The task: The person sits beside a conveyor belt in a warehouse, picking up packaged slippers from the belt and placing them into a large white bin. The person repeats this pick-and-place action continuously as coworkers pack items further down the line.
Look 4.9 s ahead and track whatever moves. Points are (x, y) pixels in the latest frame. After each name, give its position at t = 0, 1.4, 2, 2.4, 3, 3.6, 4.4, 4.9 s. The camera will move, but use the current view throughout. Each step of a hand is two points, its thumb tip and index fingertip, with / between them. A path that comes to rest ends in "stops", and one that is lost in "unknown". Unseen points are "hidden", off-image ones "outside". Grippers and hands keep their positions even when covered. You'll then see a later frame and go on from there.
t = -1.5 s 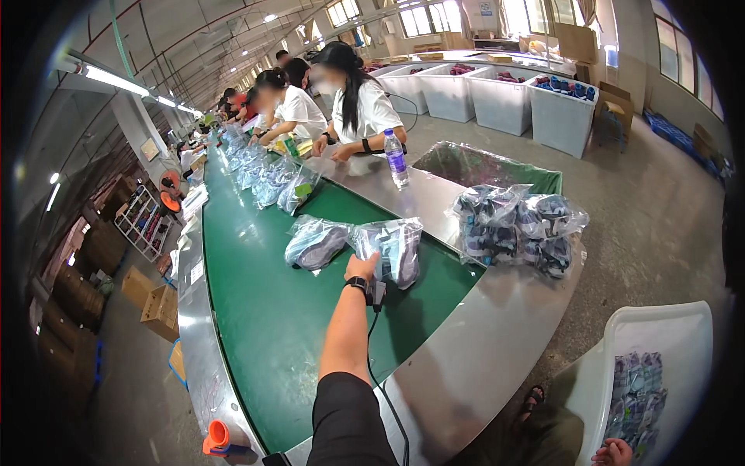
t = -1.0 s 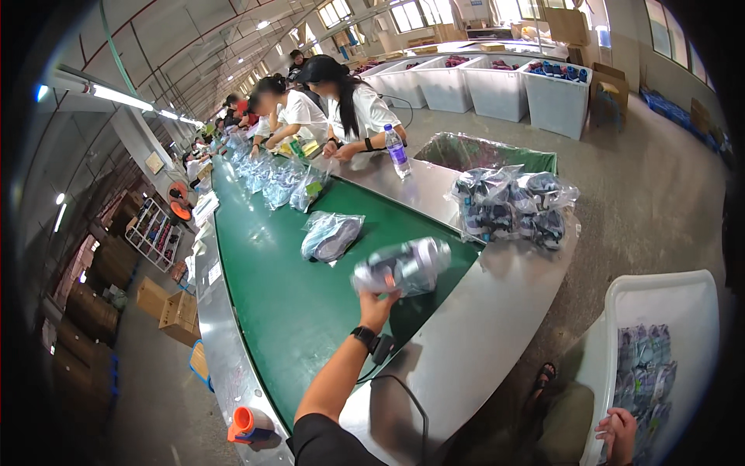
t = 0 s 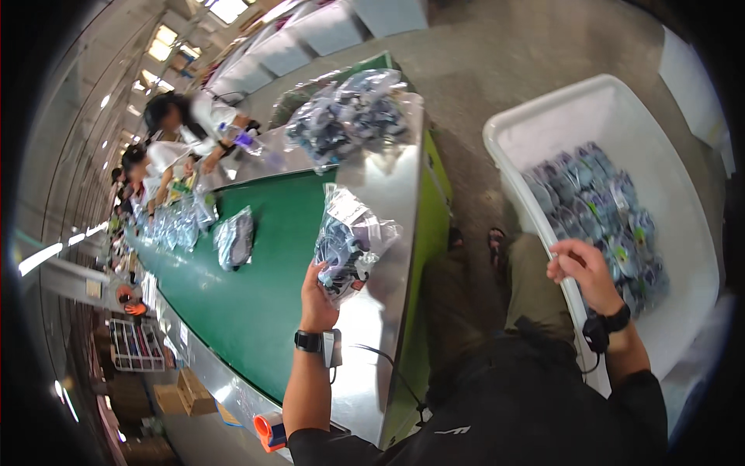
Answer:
bagged pair of blue-purple slippers: (349, 245) (576, 291) (632, 299) stops
bagged pair of blue-purple slippers: (234, 239) (234, 239) (234, 239) (234, 239) (260, 241) (293, 261) (412, 270) (428, 299)
left hand: (322, 264)/(338, 254) (482, 293)/(479, 269) (415, 283)/(418, 269) (371, 266)/(372, 256) (266, 245)/(249, 245) (256, 279)/(277, 262) (361, 287)/(387, 271) (384, 313)/(417, 296)
right hand: (564, 257)/(554, 251) (618, 286)/(608, 280) (623, 321)/(617, 322) (614, 274)/(607, 271) (594, 245)/(589, 246) (577, 247)/(570, 246) (504, 266)/(492, 244) (484, 330)/(495, 260)

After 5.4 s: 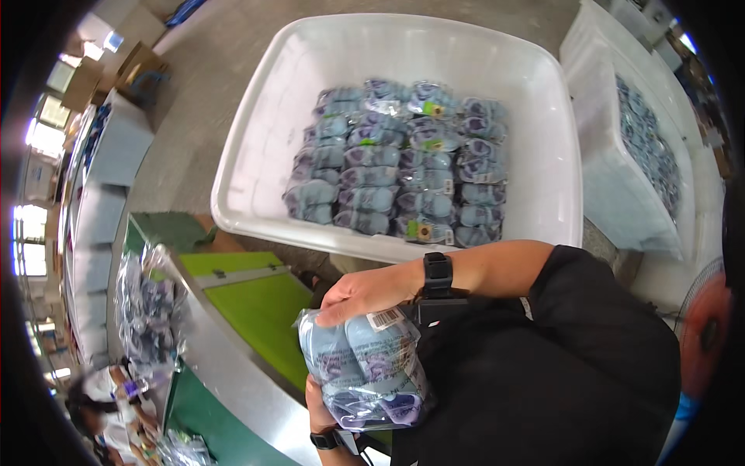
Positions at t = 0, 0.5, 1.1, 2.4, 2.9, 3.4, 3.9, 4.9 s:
bagged pair of blue-purple slippers: (364, 363) (482, 194) (474, 188) stops
left hand: (301, 378)/(323, 357) (283, 343)/(304, 323) (256, 406)/(262, 389) (239, 406)/(242, 403) stops
right hand: (326, 321)/(331, 324) (519, 162)/(508, 163) (493, 156)/(491, 157) (333, 215)/(334, 214) (319, 243)/(319, 239) (315, 245)/(320, 239) (316, 247)/(320, 240) (317, 257)/(320, 252)

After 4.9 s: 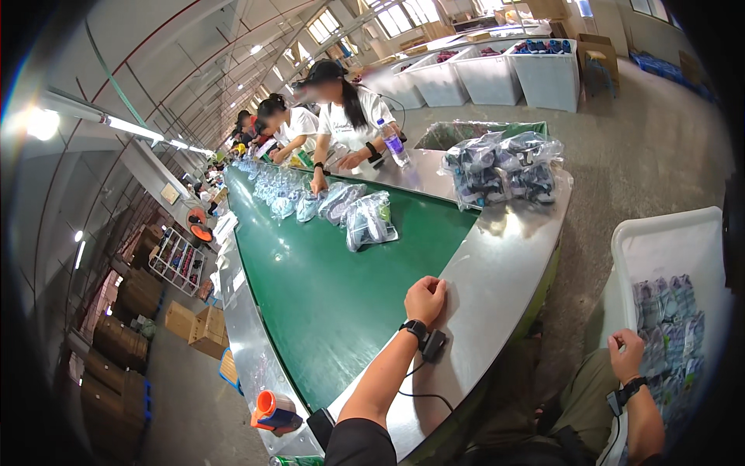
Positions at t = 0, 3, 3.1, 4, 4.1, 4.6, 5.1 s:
bagged pair of blue-purple slippers with green tag: (370, 221) (370, 221) (370, 221) hidden hidden hidden (441, 269)
left hand: (442, 281)/(440, 284) (439, 284)/(436, 287) (438, 284)/(436, 287) (389, 245)/(383, 239) (396, 253)/(389, 246) (365, 277)/(363, 274) (429, 280)/(427, 272)
right hand: (613, 340)/(616, 341) (612, 342)/(615, 343) (611, 342)/(615, 342) (601, 342)/(605, 347) (601, 339)/(605, 344) (595, 341)/(592, 346) (576, 388)/(572, 386)

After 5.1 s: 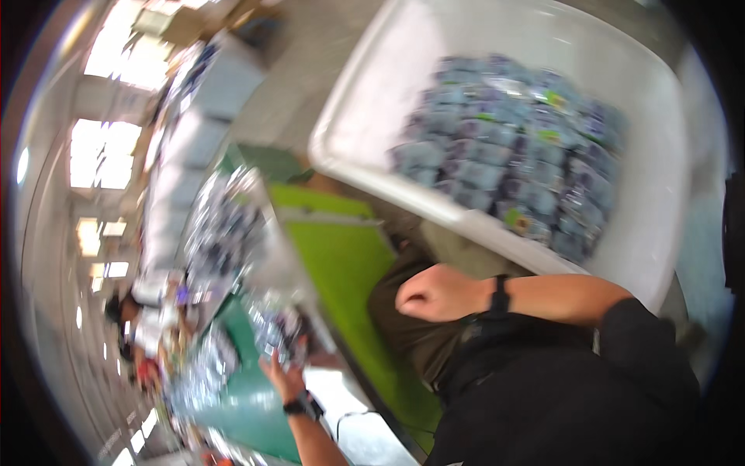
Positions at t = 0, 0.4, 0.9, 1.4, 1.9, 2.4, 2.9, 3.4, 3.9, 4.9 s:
bagged pair of blue-purple slippers with green tag: (279, 330) (322, 321) (490, 223) (578, 229) (580, 229) (580, 229) (580, 229) (580, 229) hidden hidden
left hand: (275, 354)/(273, 346) (297, 350)/(314, 335) (372, 332)/(388, 301) (360, 332)/(365, 314) (337, 341)/(341, 323) (322, 343)/(325, 331) (328, 349)/(324, 338) (329, 351)/(325, 340) (330, 335)/(333, 324) (272, 342)/(250, 349)
right hand: (410, 306)/(407, 306) (400, 297)/(363, 272) (519, 250)/(506, 187) (595, 258)/(604, 227) (519, 264)/(513, 236) (476, 237)/(473, 214) (474, 235)/(474, 215) (475, 235)/(474, 216) (484, 221)/(482, 204) (495, 215)/(492, 201)

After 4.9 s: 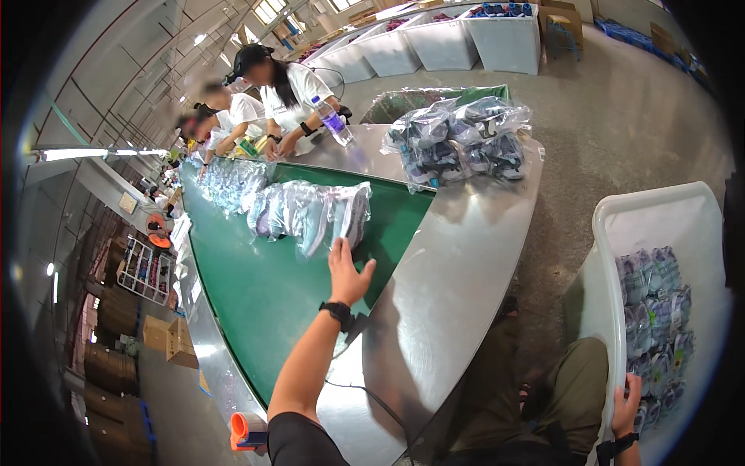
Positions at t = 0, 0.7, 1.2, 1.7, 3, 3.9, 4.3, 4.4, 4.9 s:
bagged pair of blue-purple slippers: (347, 214) (377, 231) (370, 250) (400, 293) (603, 404) (635, 383) (670, 395) (675, 400) hidden
left hand: (373, 261)/(344, 238) (345, 238)/(358, 241) (324, 280)/(336, 275) (344, 297)/(355, 289) (483, 428)/(515, 381) (520, 406)/(514, 361) (470, 374)/(475, 354) (470, 369)/(476, 350) (479, 354)/(483, 342)
right hand: (620, 390)/(625, 380) (616, 390)/(623, 379) (616, 389)/(623, 377) (616, 387)/(623, 376) (574, 413)/(603, 347) (641, 353)/(624, 345) (672, 383)/(669, 369) (679, 391)/(681, 376) unknown

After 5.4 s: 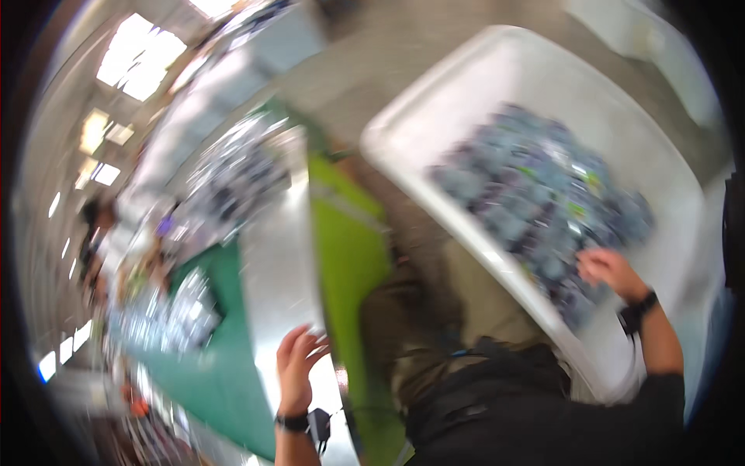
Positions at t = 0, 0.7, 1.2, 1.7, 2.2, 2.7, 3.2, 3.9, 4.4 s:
bagged pair of blue-purple slippers with green tag: (194, 309) (199, 305) (215, 296) (259, 334) (288, 334) (367, 333) (412, 330) (485, 301) (625, 247)
left hand: (303, 337)/(308, 327) (210, 321)/(203, 324) (214, 317)/(219, 323) (238, 363)/(238, 353) (268, 365)/(270, 342) (334, 385)/(306, 333) (393, 358)/(351, 321) (439, 345)/(419, 305) (395, 347)/(393, 323)
right hand: (589, 267)/(581, 262) (537, 246)/(534, 252) (529, 235)/(530, 239) (517, 246)/(514, 249) (503, 287)/(496, 278) (471, 322)/(455, 291) (451, 326)/(440, 290) (531, 339)/(527, 303) (644, 300)/(648, 276)

